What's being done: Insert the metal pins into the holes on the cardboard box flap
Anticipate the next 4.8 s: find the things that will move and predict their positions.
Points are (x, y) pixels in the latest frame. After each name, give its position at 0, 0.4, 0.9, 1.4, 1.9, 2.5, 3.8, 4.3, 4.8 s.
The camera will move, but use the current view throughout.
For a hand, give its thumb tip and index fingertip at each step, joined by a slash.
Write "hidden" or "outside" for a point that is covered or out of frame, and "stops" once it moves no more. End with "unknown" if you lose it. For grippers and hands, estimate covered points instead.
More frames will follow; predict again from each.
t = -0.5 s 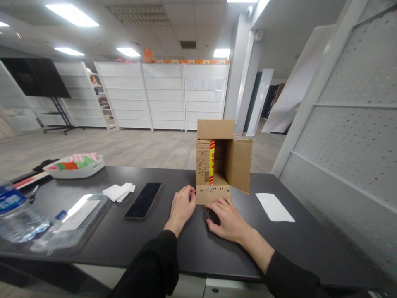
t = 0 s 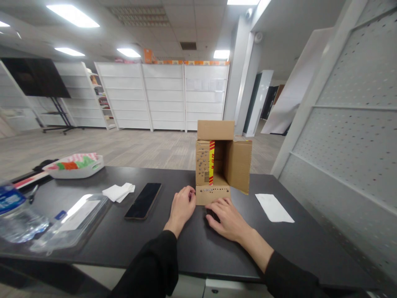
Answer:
dark metal pin: (212, 214) (212, 212) (217, 190) (215, 187) (214, 187) (212, 187) stops
right hand: (208, 217)/(205, 211) (210, 208)/(207, 210) (221, 192)/(217, 194) (220, 185)/(216, 186) (219, 185)/(214, 186) (215, 189)/(211, 189) (219, 194)/(214, 190) (219, 195)/(213, 190) (219, 196)/(214, 193)

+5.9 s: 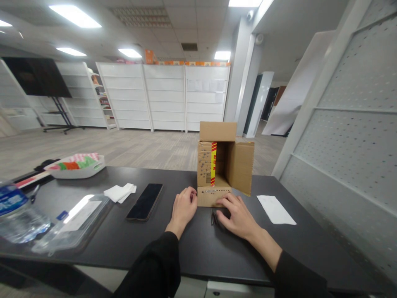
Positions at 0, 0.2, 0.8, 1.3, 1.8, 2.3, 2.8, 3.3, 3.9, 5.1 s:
dark metal pin: (215, 218) (215, 218) (215, 218) (214, 216) (215, 206) (218, 188) (218, 188) (216, 189) stops
right hand: (220, 211)/(216, 206) (216, 224)/(212, 214) (213, 224)/(210, 212) (212, 221)/(211, 213) (215, 203)/(214, 207) (222, 185)/(219, 189) (222, 186)/(218, 188) (221, 187)/(216, 188) (218, 190)/(215, 192) (220, 194)/(216, 193)

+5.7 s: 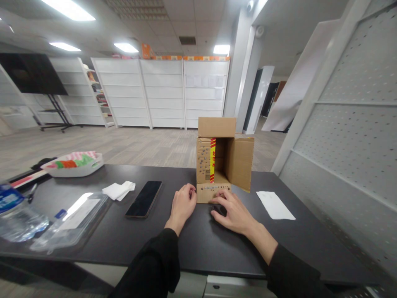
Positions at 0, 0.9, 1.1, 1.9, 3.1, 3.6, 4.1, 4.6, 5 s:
dark metal pin: (214, 212) (214, 211) (213, 211) (221, 188) (217, 184) (218, 186) (217, 190) hidden hidden
right hand: (214, 212)/(210, 204) (212, 220)/(209, 208) (211, 217)/(209, 209) (224, 190)/(219, 190) (221, 185)/(218, 185) (220, 187)/(218, 188) (221, 194)/(216, 192) (220, 215)/(212, 215) (218, 213)/(213, 217)

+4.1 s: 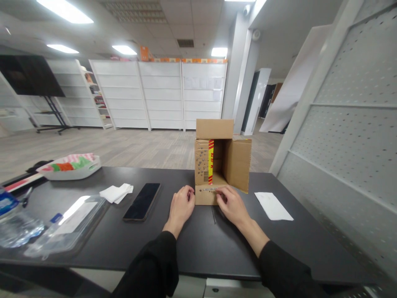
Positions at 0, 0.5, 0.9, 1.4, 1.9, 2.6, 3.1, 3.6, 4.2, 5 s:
dark metal pin: (214, 216) (210, 214) (209, 211) (212, 205) (221, 191) (222, 187) (221, 187) (220, 189) (219, 190) hidden
right hand: (219, 196)/(214, 193) (218, 216)/(210, 217) (217, 215)/(212, 219) (215, 205)/(213, 206) (224, 192)/(224, 193) (226, 187)/(226, 186) (223, 188)/(222, 187) (222, 189)/(218, 190) (222, 192)/(218, 191) (207, 191)/(205, 190)

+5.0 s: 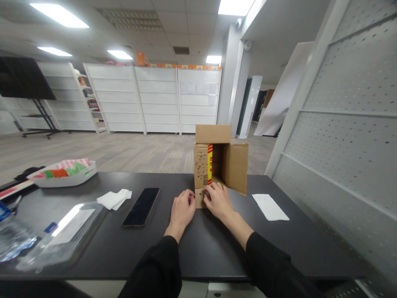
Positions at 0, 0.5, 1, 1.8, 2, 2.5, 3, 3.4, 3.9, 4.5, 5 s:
dark metal pin: (204, 194) (202, 194) (201, 193) (202, 199) (203, 215) stops
right hand: (207, 195)/(205, 194) (206, 194)/(204, 194) (206, 193)/(204, 194) (208, 203)/(204, 204) (210, 220)/(204, 223) (207, 227)/(201, 229) (207, 225)/(201, 228) (207, 225)/(201, 226) (209, 207)/(205, 206) (210, 196)/(207, 194) (209, 195)/(206, 193)

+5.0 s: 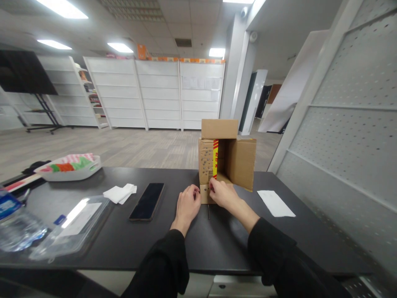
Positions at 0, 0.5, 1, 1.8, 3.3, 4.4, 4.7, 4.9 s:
dark metal pin: (210, 188) (210, 188) (210, 190) (212, 214) stops
right hand: (214, 190)/(211, 188) (213, 190)/(211, 188) (213, 191)/(211, 190) (218, 221)/(214, 223) (217, 215)/(213, 215) (216, 190)/(212, 189) stops

